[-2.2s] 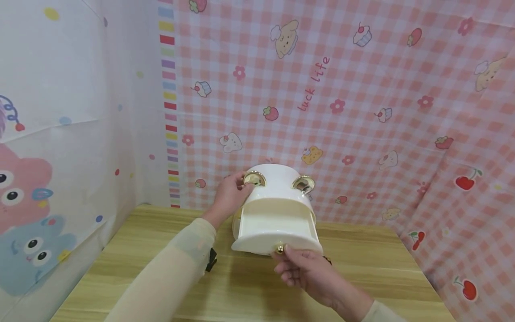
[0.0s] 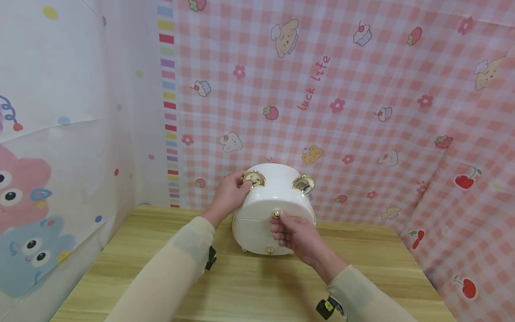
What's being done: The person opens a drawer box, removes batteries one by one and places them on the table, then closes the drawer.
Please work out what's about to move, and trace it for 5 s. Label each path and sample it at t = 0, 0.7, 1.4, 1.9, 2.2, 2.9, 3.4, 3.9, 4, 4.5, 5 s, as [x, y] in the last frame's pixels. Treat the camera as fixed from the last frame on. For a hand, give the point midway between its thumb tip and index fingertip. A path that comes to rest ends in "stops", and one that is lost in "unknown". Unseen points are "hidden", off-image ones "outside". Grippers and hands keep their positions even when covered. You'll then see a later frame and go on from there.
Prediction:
white rectangular drawer with gold knob: [264, 232] [272, 231] [272, 232] [273, 234] [274, 235] [275, 243] [275, 247] [276, 249] stops
right hand: [272, 216] [270, 234] [268, 232] [268, 236] [268, 239] [269, 252] [269, 259] [270, 262] [270, 262] [268, 271] [275, 232]

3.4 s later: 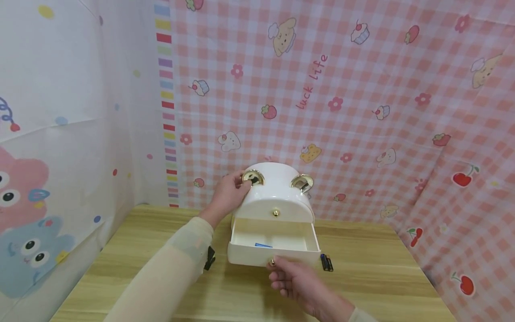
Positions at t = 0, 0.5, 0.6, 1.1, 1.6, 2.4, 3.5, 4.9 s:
light blue battery: [263, 245] hidden hidden hidden hidden hidden [250, 247] [255, 248]
right hand: [268, 258] [269, 260] [269, 261] [267, 270] [274, 230] [269, 257] [247, 246] [256, 247]

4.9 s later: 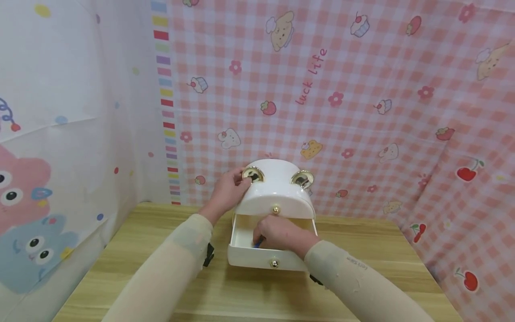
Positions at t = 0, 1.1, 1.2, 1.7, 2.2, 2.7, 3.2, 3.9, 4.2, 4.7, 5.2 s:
light blue battery: [256, 245] [295, 209] [311, 203] [350, 201] [350, 220] [344, 253] [337, 256] [336, 260] stops
right hand: [256, 244] [292, 211] [308, 205] [343, 197] [343, 215] [339, 249] [334, 253] [332, 254] [332, 254] [333, 252] [333, 220]

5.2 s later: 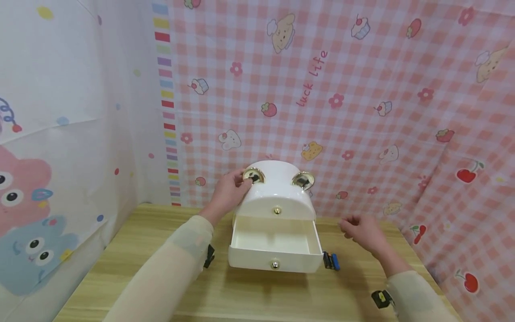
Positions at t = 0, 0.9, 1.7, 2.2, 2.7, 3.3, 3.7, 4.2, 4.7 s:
dark blue and black battery: hidden hidden hidden hidden [287, 241] [286, 242] [278, 239] [292, 228] [336, 219]
right hand: [333, 221] [281, 246] [277, 255] [281, 246] [285, 246] [281, 245] [274, 239] [290, 223] [331, 214]

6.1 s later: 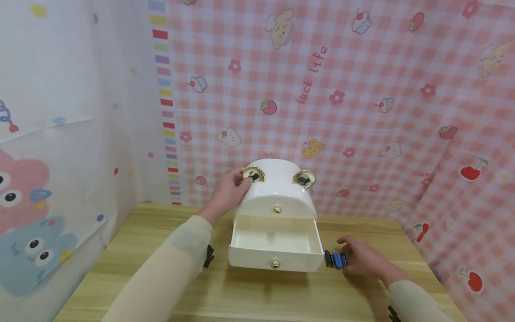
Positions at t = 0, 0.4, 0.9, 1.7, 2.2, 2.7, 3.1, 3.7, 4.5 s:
right hand: [335, 253] [334, 253] [333, 254] [330, 250] [310, 275] [279, 285] [272, 266] [270, 259] [271, 244]

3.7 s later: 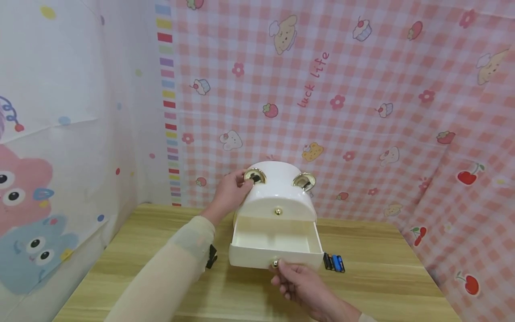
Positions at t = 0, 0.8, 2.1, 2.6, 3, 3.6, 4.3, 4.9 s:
white rectangular drawer with gold knob: [276, 246] [277, 238] [274, 229] stops
right hand: [270, 260] [272, 246] [270, 230] [271, 231] [272, 249] [268, 244] [267, 246] [267, 261]

